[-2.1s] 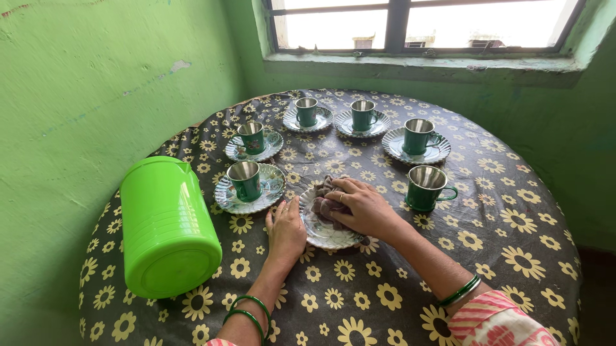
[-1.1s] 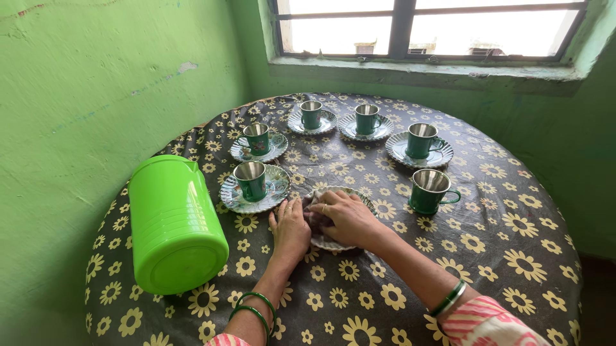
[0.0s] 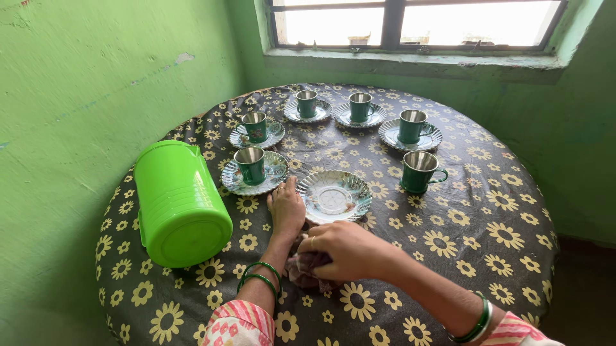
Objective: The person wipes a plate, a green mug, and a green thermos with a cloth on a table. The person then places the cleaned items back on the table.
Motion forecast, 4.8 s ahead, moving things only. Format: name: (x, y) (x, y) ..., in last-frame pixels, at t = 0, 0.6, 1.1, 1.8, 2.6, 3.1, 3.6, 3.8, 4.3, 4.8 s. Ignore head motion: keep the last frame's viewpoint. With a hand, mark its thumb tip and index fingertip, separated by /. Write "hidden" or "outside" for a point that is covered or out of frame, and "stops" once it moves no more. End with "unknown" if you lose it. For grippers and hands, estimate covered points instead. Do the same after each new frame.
fluted steel saucer plate: (333, 199) (333, 199) (333, 199) (342, 197) (401, 179) (400, 169) stops
green steel-lined mug: (418, 173) (408, 177) (362, 158) (300, 172) (307, 178) (308, 182) (307, 183) (307, 183) (316, 181) (315, 173)
maroon checked cloth: (313, 268) (327, 255) (327, 255) (327, 255) (327, 255) (327, 255) (312, 264) (331, 263) (348, 212) (356, 192)
left hand: (295, 193)/(292, 177) (301, 196)/(292, 179) (314, 194)/(299, 170) (307, 184)/(295, 179) (312, 189)/(302, 183) (314, 192)/(301, 176) (319, 198)/(288, 161) (317, 198)/(288, 161) (317, 200)/(300, 169) (318, 185)/(311, 163)
right hand: (318, 275)/(303, 253) (402, 178)/(399, 153) (361, 164)/(356, 150) (362, 186)/(359, 164) (427, 169)/(423, 160) (383, 165)/(381, 154) (307, 278)/(281, 261) (315, 252)/(296, 249) (353, 188)/(347, 180) (361, 162)/(362, 156)

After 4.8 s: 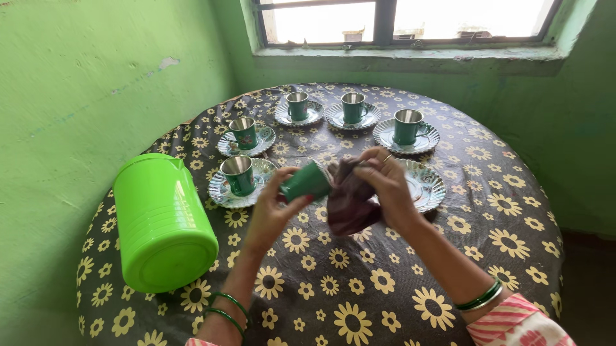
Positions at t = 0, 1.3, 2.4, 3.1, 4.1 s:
green steel-lined mug: (307, 184) (301, 203) (308, 197) (303, 195) (309, 205)
maroon checked cloth: (352, 202) (315, 254) (316, 251) (311, 248) (346, 247)
left hand: (310, 198)/(302, 174) (276, 188)/(297, 194) (293, 183)/(300, 188) (290, 182)/(302, 188) (311, 188)/(303, 190)
right hand: (357, 171)/(358, 165) (309, 225)/(305, 201) (318, 216)/(314, 192) (315, 222)/(310, 197) (329, 199)/(323, 182)

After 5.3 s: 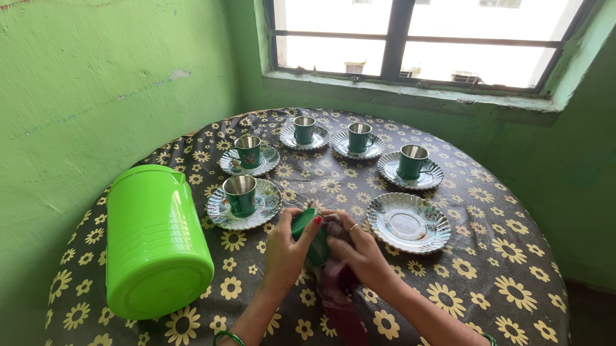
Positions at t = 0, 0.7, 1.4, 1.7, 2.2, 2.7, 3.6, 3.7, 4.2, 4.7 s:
green steel-lined mug: (312, 236) (311, 224) (303, 223) (311, 222) (301, 232) (311, 223) (311, 228) (308, 228) (318, 216) (319, 214)
maroon checked cloth: (339, 279) (353, 268) (318, 273) (324, 278) (309, 279) (321, 286) (313, 289) (313, 284) (328, 287) (317, 278)
left hand: (318, 219)/(305, 218) (299, 209)/(297, 207) (291, 207)/(302, 217) (295, 207)/(294, 205) (282, 208)/(296, 221) (304, 214)/(304, 213) (301, 209)/(306, 214) (297, 207)/(306, 223) (309, 215)/(309, 209) (303, 212)/(308, 210)
right hand: (328, 240)/(324, 213) (351, 218)/(344, 212) (314, 258)/(315, 227) (324, 243)/(320, 223) (313, 263)/(311, 234) (324, 248)/(321, 225) (322, 254)/(323, 227) (322, 257)/(320, 233) (333, 238)/(330, 212) (325, 241)/(322, 215)

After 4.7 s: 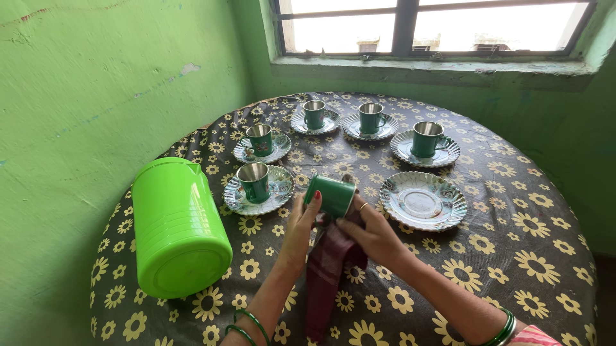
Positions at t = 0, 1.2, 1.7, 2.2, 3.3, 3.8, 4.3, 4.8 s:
green steel-lined mug: (331, 196) (317, 206) (312, 205) (331, 208) (312, 209) (317, 205) (315, 199) (314, 199)
maroon checked cloth: (331, 258) (330, 254) (346, 264) (365, 255) (348, 266) (351, 254) (351, 246) (352, 248)
left hand: (315, 195)/(321, 193) (316, 196)/(320, 195) (305, 195)/(313, 198) (315, 199)/(325, 194) (315, 200)/(311, 191) (335, 220)/(318, 184) (329, 215)/(315, 180) (329, 215)/(314, 179)
right hand: (338, 222)/(335, 197) (339, 223)/(338, 191) (332, 234)/(332, 200) (360, 210)/(356, 187) (336, 237)/(325, 198) (348, 224)/(334, 194) (347, 224)/(331, 201) (345, 224)/(328, 206)

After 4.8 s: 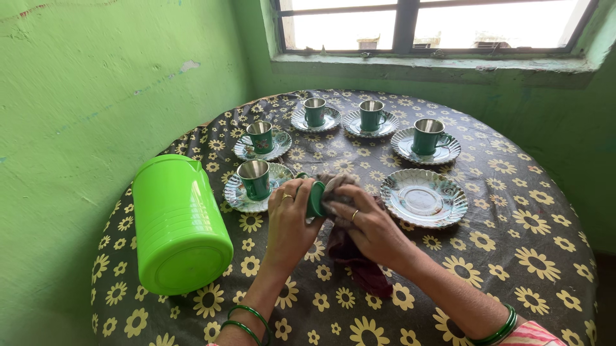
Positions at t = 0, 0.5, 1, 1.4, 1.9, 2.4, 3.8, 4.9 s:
green steel-lined mug: (312, 198) (315, 200) (304, 194) (323, 201) (324, 204) (317, 210) (326, 198) (323, 199)
maroon checked cloth: (350, 247) (354, 249) (353, 245) (342, 264) (341, 262) (333, 268) (336, 265) (334, 260)
left hand: (327, 214)/(312, 178) (330, 214)/(314, 179) (306, 192)/(284, 179) (317, 194)/(309, 186) (320, 199)/(308, 181) (303, 190)/(322, 206) (306, 194)/(318, 195) (312, 196)/(312, 189)
right hand: (344, 223)/(326, 205) (351, 224)/(330, 200) (353, 211)/(347, 190) (335, 230)/(334, 203) (340, 219)/(337, 199) (332, 237)/(329, 208) (336, 223)/(333, 200) (337, 220)/(332, 198)

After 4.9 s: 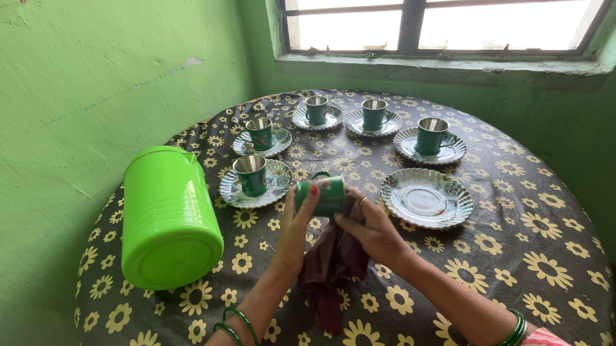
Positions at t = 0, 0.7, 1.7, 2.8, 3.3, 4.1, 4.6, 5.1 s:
green steel-lined mug: (321, 196) (303, 194) (321, 206) (310, 193) (314, 194) (304, 195) (314, 202) (322, 199)
maroon checked cloth: (331, 259) (333, 265) (353, 268) (335, 269) (335, 269) (345, 254) (331, 265) (334, 261)
left hand: (310, 192)/(311, 185) (298, 185)/(296, 189) (331, 203)/(317, 189) (315, 215)/(304, 181) (314, 219)/(309, 184) (306, 186)/(280, 178) (303, 185)/(313, 198) (308, 196)/(301, 174)
right hand: (336, 218)/(332, 196) (329, 228)/(328, 199) (343, 207)/(336, 184) (327, 234)/(315, 201) (329, 234)/(317, 200) (354, 196)/(346, 192) (325, 235)/(327, 210) (343, 213)/(335, 201)

